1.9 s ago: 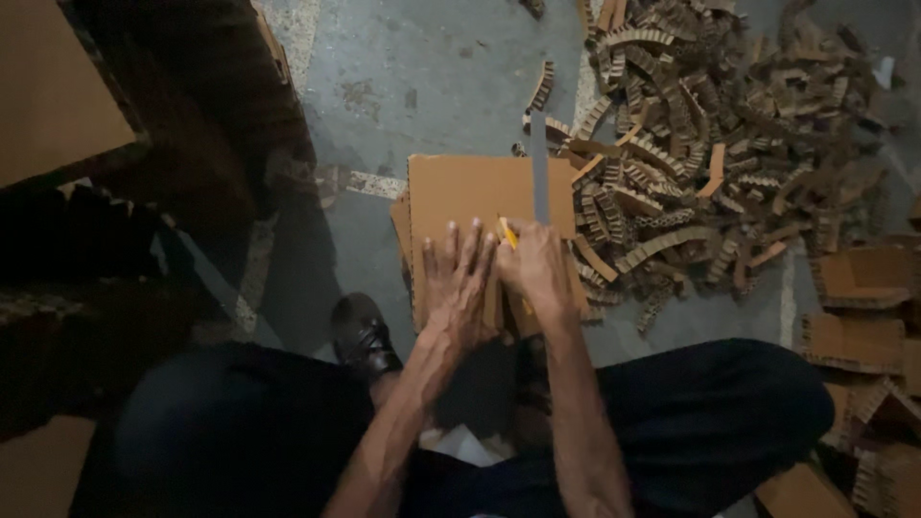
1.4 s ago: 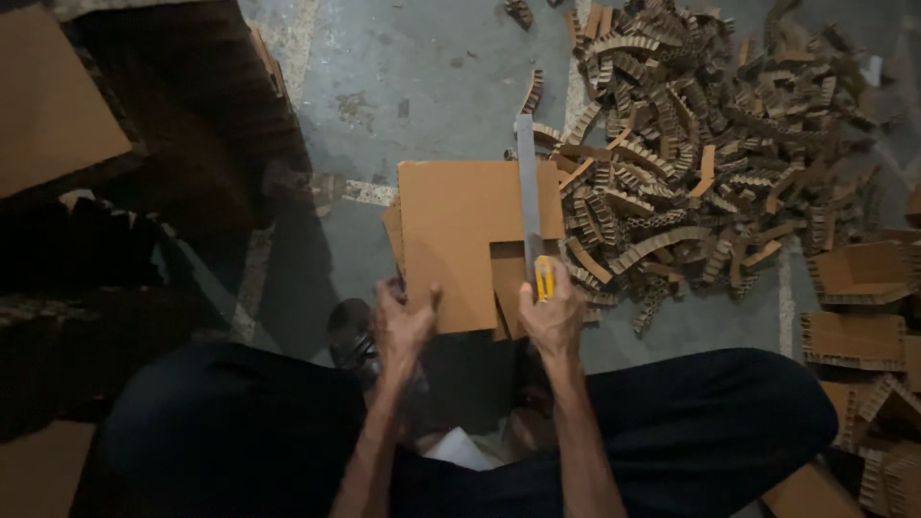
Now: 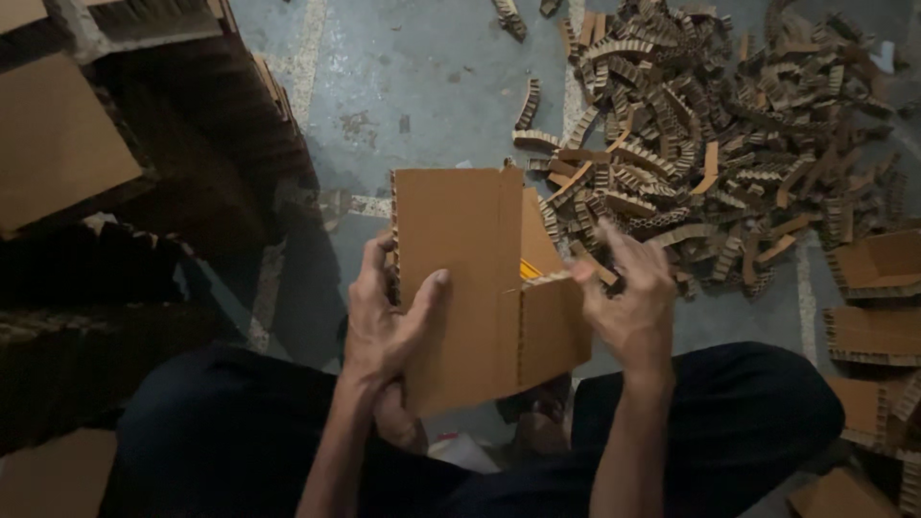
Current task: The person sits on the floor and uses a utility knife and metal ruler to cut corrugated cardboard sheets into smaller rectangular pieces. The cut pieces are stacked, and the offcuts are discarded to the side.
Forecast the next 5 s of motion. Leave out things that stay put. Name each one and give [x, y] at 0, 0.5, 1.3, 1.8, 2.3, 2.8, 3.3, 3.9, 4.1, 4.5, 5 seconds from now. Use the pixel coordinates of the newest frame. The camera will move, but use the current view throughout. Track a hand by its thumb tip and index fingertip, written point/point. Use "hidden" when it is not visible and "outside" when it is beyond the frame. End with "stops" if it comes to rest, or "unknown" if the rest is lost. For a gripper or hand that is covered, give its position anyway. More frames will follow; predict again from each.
L-shaped honeycomb cardboard piece: [475, 288] [490, 312] [495, 323] [523, 294] [501, 316] [509, 315] [511, 307] [532, 297] [534, 295] [536, 300] [526, 276]
long honeycomb cardboard strip: hidden hidden hidden [513, 245] [511, 254] [570, 201] [642, 212] [612, 267] [620, 263] [713, 268] [707, 281]
left hand: [442, 275]/[412, 237] [469, 299]/[456, 265] [523, 357]/[518, 309] [495, 346]/[498, 292] [483, 353]/[496, 292] [496, 353]/[497, 293] [483, 347]/[493, 283] [504, 334]/[521, 271] [511, 332]/[525, 270] [497, 334]/[504, 279] [451, 309]/[452, 269]
right hand: [573, 262]/[595, 223] [609, 252]/[527, 239] [513, 280]/[539, 272] [649, 313]/[608, 227] [527, 300]/[563, 266] [568, 240]/[578, 268] [613, 288]/[592, 249] [605, 282]/[609, 265] [618, 274]/[614, 268] [786, 281]/[708, 260] [786, 296]/[728, 277]

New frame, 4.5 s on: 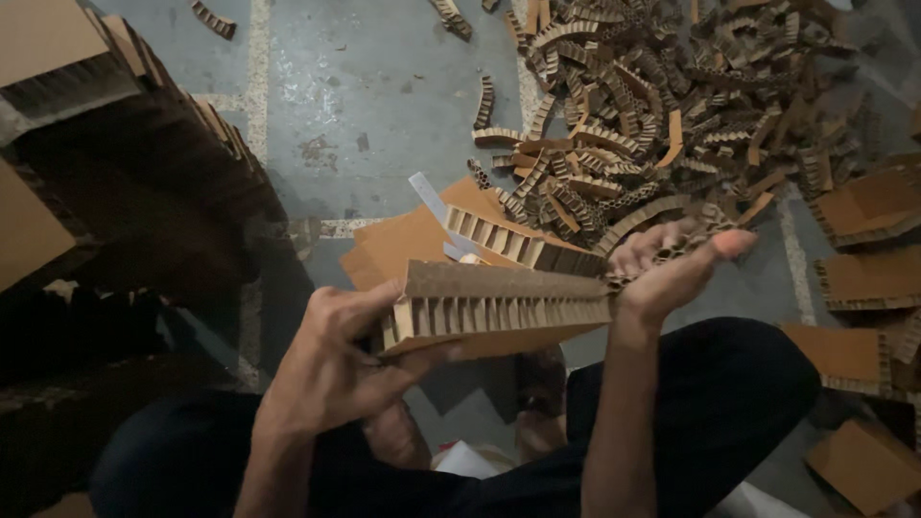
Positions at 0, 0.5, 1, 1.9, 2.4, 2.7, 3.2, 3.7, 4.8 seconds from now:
L-shaped honeycomb cardboard piece: [497, 305] [472, 286] [464, 286] [471, 270] [463, 301] [470, 307] [469, 276] [424, 261] hidden
L-shaped honeycomb cardboard piece: [410, 242] [410, 242] [410, 242] [410, 242] [410, 242] [410, 242] [410, 242] [410, 242] [432, 246]
long honeycomb cardboard strip: [676, 248] [680, 260] [528, 245] hidden hidden hidden hidden hidden hidden
short honeycomb cardboard strip: hidden hidden hidden hidden [457, 279] [495, 284] [650, 133] hidden hidden
left hand: [446, 349]/[448, 293] [400, 329]/[398, 289] [451, 304]/[454, 261] [478, 306]/[452, 275] [480, 328]/[459, 311] [491, 354]/[480, 315] [456, 336]/[425, 217] [352, 315]/[358, 202] [360, 259]/[256, 196]
right hand: [748, 252]/[672, 240] [760, 265]/[698, 254] [555, 264]/[547, 228] [522, 252]/[572, 206] [450, 305]/[484, 264] [467, 285]/[498, 278] [657, 193]/[701, 167] [465, 296]/[459, 264] [404, 258]/[401, 232]

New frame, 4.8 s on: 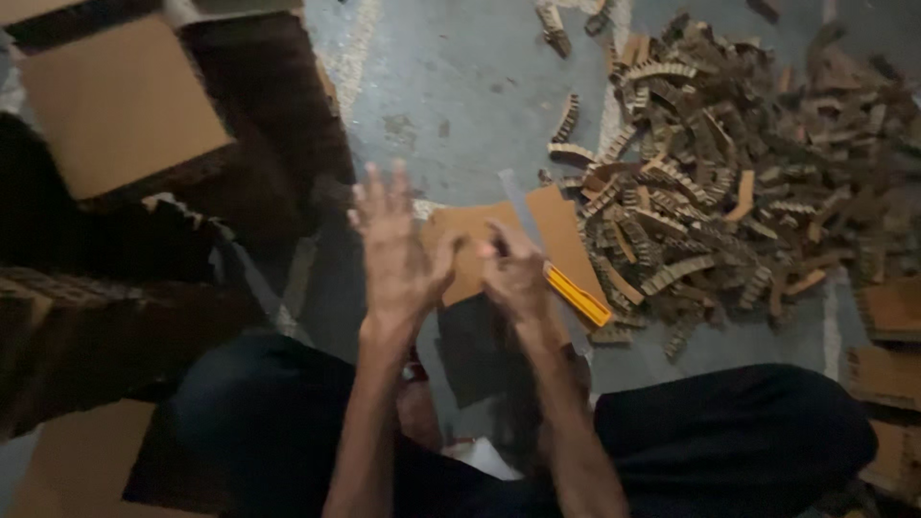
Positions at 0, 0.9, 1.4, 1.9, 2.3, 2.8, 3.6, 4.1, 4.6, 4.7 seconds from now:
yellow utility knife: [574, 295] [579, 317] [588, 314] [526, 233] [528, 225] [525, 221] [520, 230] [530, 261] [586, 306] [590, 313]
metal ruler: [531, 233] [570, 247] [555, 246] [538, 199] [538, 199] [538, 199] [538, 199] [538, 199] [559, 237] [556, 238]
L-shaped honeycomb cardboard piece: [530, 237] [547, 248] [544, 248] [553, 231] [556, 231] [554, 229] [555, 228] [549, 236] [541, 245] [538, 242]
left hand: [461, 233]/[391, 150] [472, 256]/[484, 199] [474, 267]/[491, 196] [505, 275]/[495, 195] [502, 274]/[494, 194] [499, 277]/[492, 195] [490, 253]/[491, 194] [490, 267]/[491, 194] [497, 292]/[493, 199] [513, 294]/[497, 198]
right hand: [488, 243]/[490, 217] [545, 354]/[606, 280] [569, 351]/[613, 281] [529, 239]/[533, 215] [527, 231]/[529, 214] [525, 227]/[528, 206] [522, 238]/[526, 241] [531, 267]/[535, 268] [567, 308]/[586, 319] [574, 318]/[593, 320]

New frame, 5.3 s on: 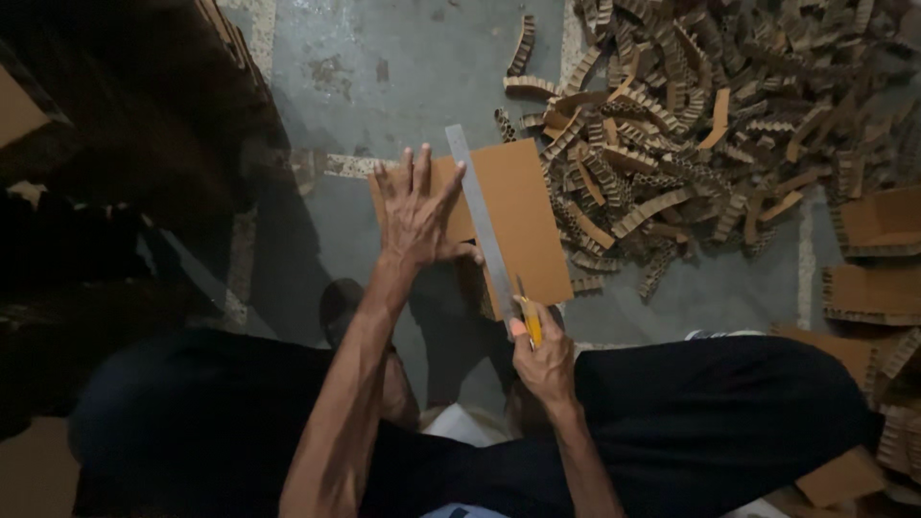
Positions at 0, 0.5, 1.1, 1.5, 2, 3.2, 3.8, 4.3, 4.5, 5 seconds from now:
yellow utility knife: [531, 321] [525, 329] [523, 327] [523, 328] [523, 327] [525, 327] [526, 326] [526, 326] [525, 323] [517, 253]
right hand: [518, 324]/[523, 299] [510, 325]/[516, 301] [508, 325]/[514, 302] [507, 323]/[512, 300] [508, 324]/[515, 301] [509, 324]/[514, 299] [512, 325]/[517, 301] [510, 323]/[514, 300] [506, 318]/[513, 295] [512, 256]/[521, 226]

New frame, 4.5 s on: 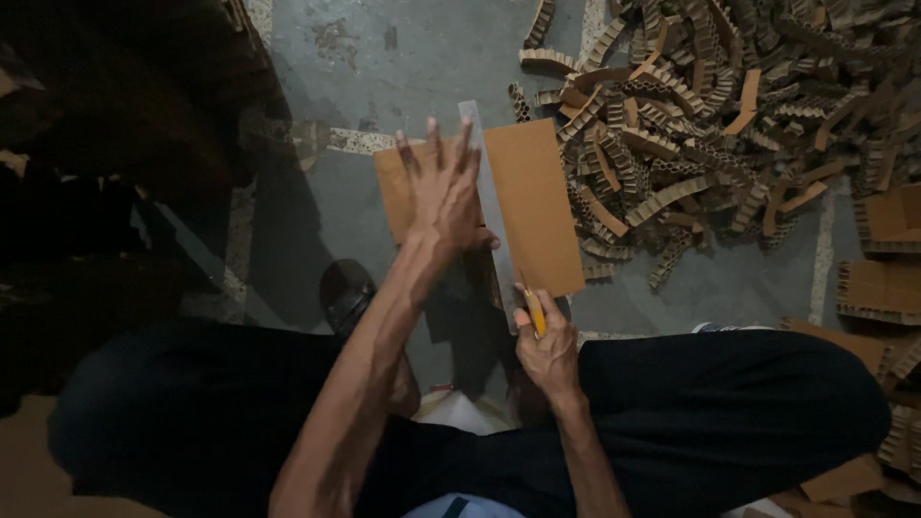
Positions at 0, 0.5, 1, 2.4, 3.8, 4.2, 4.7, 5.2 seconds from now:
yellow utility knife: [535, 312] [532, 240] [503, 171] [555, 335] [537, 216] [513, 173] [507, 159] [533, 298]
metal ruler: [492, 214] [493, 220] [492, 223] [497, 219] [547, 183] [542, 197] stops
left hand: [495, 254]/[474, 143] [490, 256]/[474, 151] [488, 247]/[476, 153] [491, 252]/[473, 148] [459, 241]/[459, 145] [461, 241]/[460, 147] [464, 243]/[459, 149] [458, 235]/[456, 148]
right hand: [517, 306]/[524, 283] [527, 243]/[538, 212] [505, 176]/[509, 168] [538, 334]/[553, 336] [531, 226]/[531, 205] [513, 180]/[513, 180] [507, 181]/[522, 185] [534, 308]/[540, 321]

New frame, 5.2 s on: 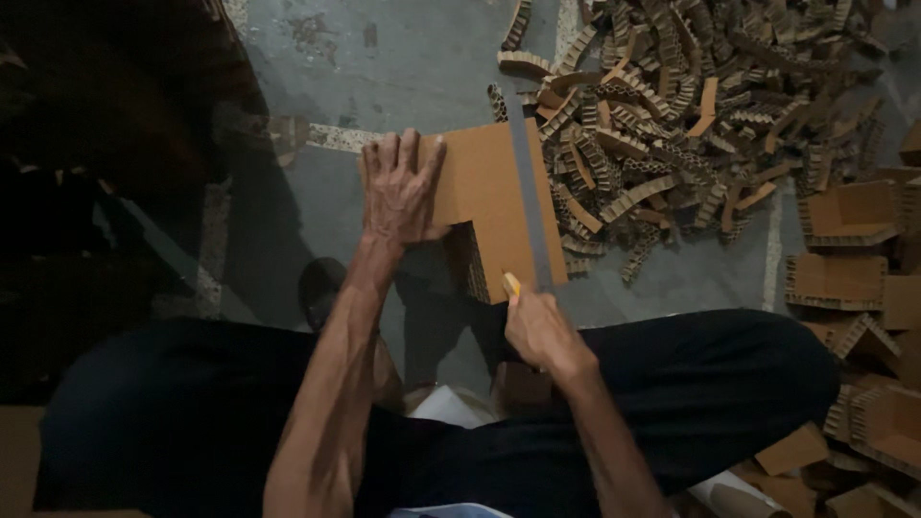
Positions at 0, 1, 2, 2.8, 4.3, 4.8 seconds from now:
yellow utility knife: [512, 286] [509, 321] [472, 174] [466, 157] [542, 295] [511, 171]
metal ruler: [530, 194] [530, 194] [530, 194] [530, 194] [538, 201] [542, 135]
L-shaped honeycomb cardboard piece: [482, 190] [482, 190] [482, 190] [482, 190] [471, 184] [457, 180]
left hand: [438, 227]/[437, 140] [447, 228]/[441, 142] [439, 230]/[424, 139] [440, 232]/[423, 145] [492, 312]/[446, 204] [457, 293]/[460, 216]
right hand: [514, 295]/[519, 309] [505, 329]/[514, 331] [467, 178]/[480, 187] [462, 171]/[473, 184] [519, 282]/[527, 282] [509, 167]/[525, 136]

